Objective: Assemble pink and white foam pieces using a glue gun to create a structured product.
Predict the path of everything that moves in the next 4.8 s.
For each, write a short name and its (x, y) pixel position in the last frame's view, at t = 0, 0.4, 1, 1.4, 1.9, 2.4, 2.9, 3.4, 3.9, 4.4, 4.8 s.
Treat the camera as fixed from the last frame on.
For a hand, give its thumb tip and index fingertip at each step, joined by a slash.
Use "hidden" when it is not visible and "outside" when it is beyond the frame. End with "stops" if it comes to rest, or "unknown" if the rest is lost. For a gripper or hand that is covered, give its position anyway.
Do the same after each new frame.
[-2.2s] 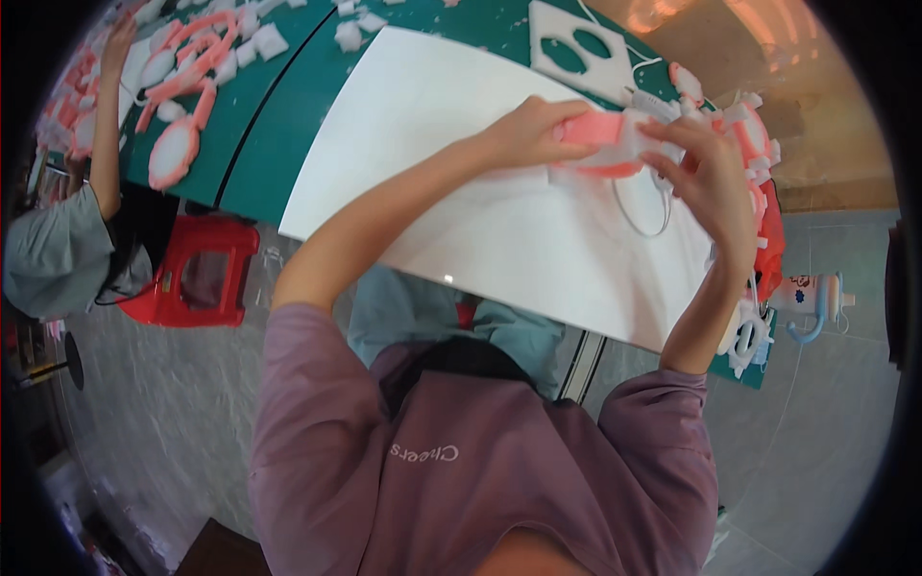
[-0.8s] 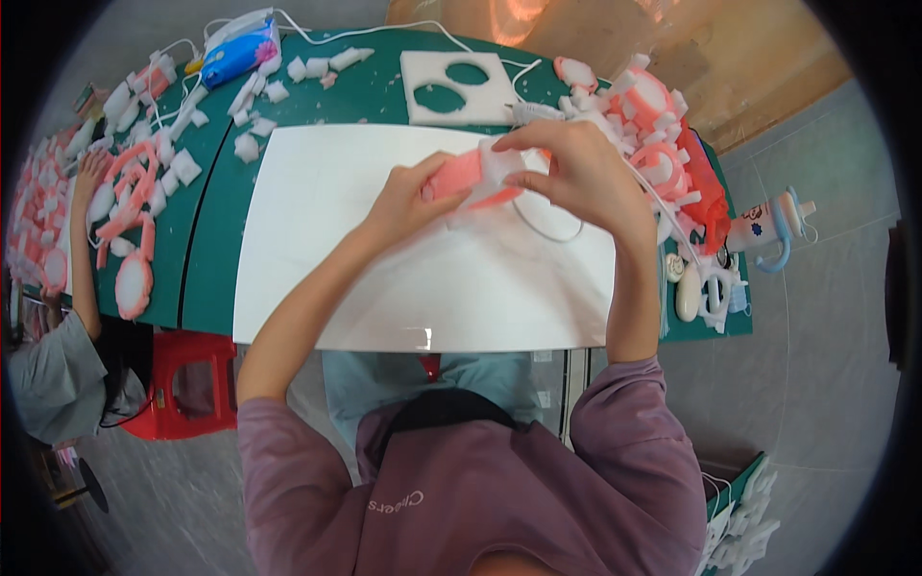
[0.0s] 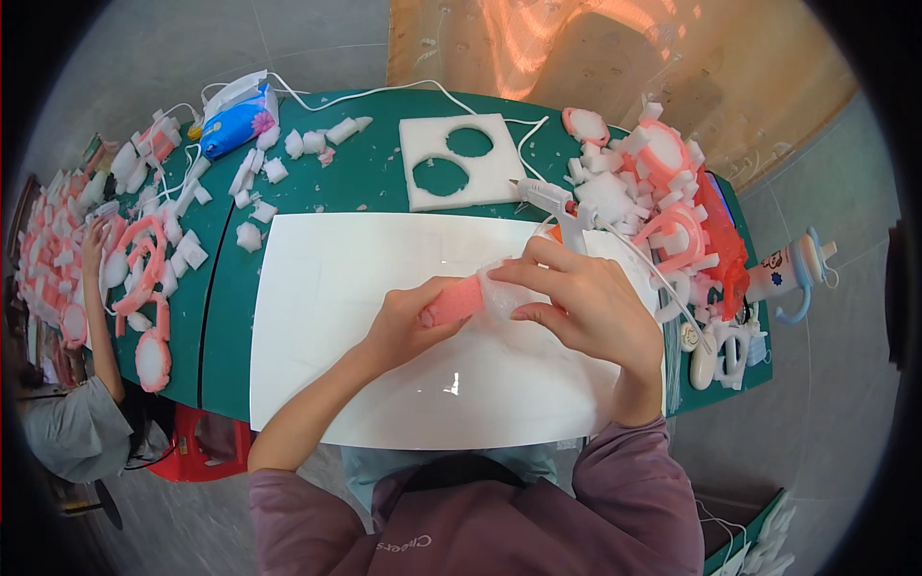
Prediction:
right hand: (523, 317)/(505, 275) (527, 315)/(505, 279) (522, 298)/(500, 263) (517, 296)/(501, 258) (517, 292)/(500, 258) (522, 291)/(501, 262) (527, 296)/(506, 265) (529, 301)/(507, 268) (531, 313)/(513, 281) (528, 304)/(515, 278) (525, 304)/(511, 271)

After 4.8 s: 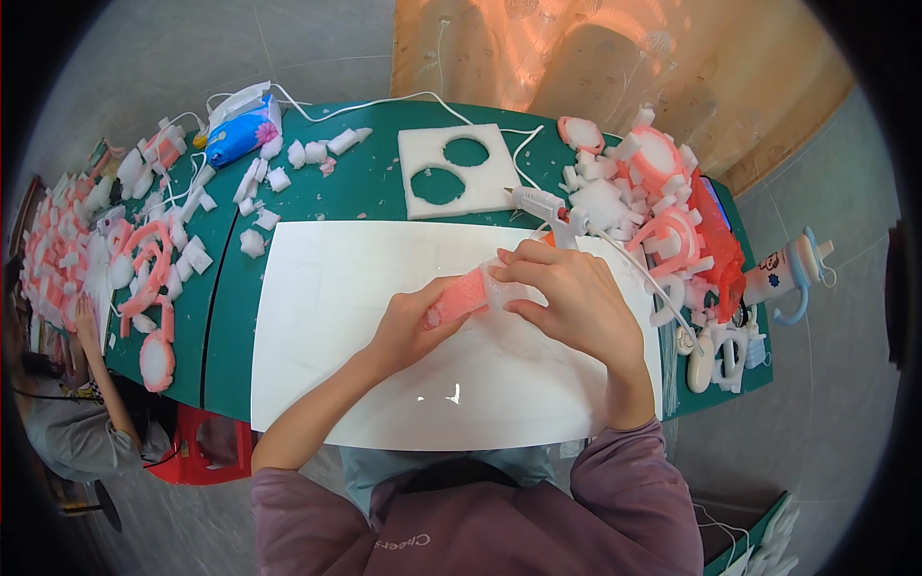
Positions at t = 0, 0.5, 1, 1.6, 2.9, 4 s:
right hand: (517, 307)/(503, 276) (513, 300)/(496, 270) (511, 300)/(493, 265) (510, 315)/(494, 280) (507, 297)/(492, 258) (508, 309)/(492, 270)

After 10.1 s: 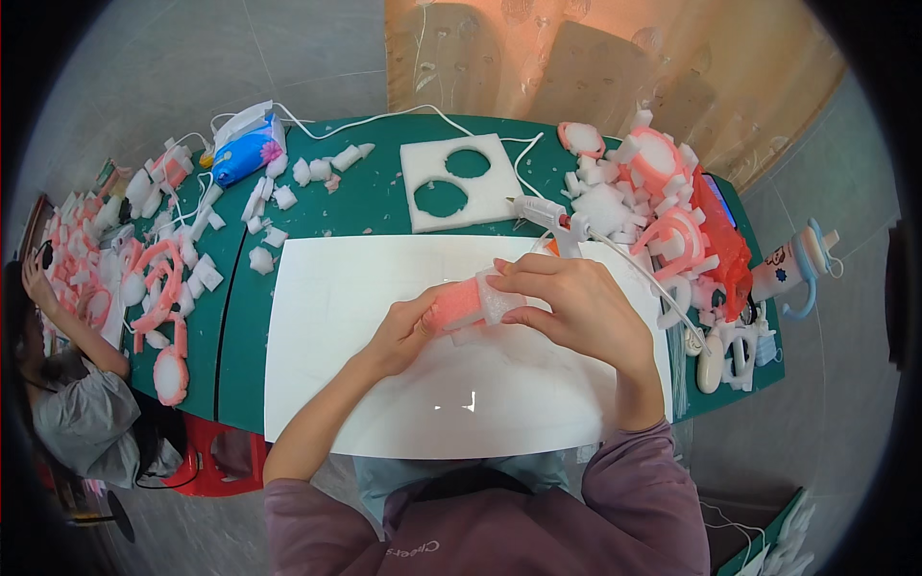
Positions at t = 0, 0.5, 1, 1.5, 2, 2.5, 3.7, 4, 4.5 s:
left hand: (443, 314)/(460, 287) (436, 307)/(459, 287) (430, 300)/(457, 287) (426, 296)/(458, 283) (431, 306)/(416, 309) (426, 306)/(417, 312) (426, 305)/(422, 312) (419, 299)/(417, 307) (421, 302)/(422, 315)
right hand: (512, 318)/(499, 282) (511, 319)/(498, 285) (509, 320)/(497, 284) (519, 305)/(505, 273) (518, 309)/(502, 273) (521, 305)/(506, 272) (519, 301)/(507, 264) (516, 303)/(505, 264) (502, 302)/(498, 262)

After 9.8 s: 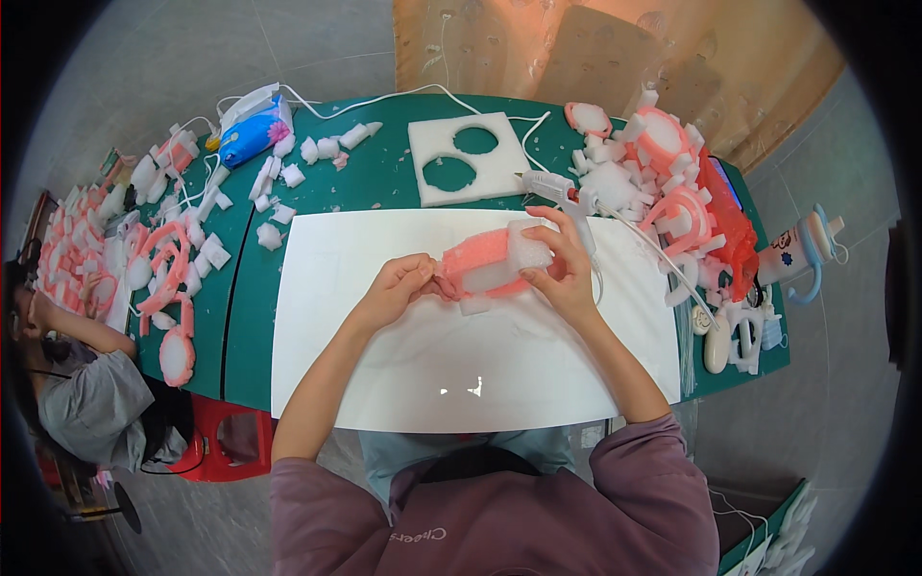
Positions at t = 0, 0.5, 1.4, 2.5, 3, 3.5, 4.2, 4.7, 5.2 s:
left hand: (431, 265)/(429, 285) (438, 269)/(433, 292) (437, 274)/(434, 275) (448, 277)/(444, 268) (446, 266)/(441, 255) (444, 258)/(445, 259) (434, 247)/(437, 256) (447, 264)/(451, 253) (438, 252)/(442, 259)
right hand: (517, 277)/(522, 239) (517, 283)/(520, 243) (518, 284)/(519, 244) (515, 284)/(521, 243) (516, 286)/(521, 247) (506, 293)/(519, 250) (499, 304)/(514, 260) stops

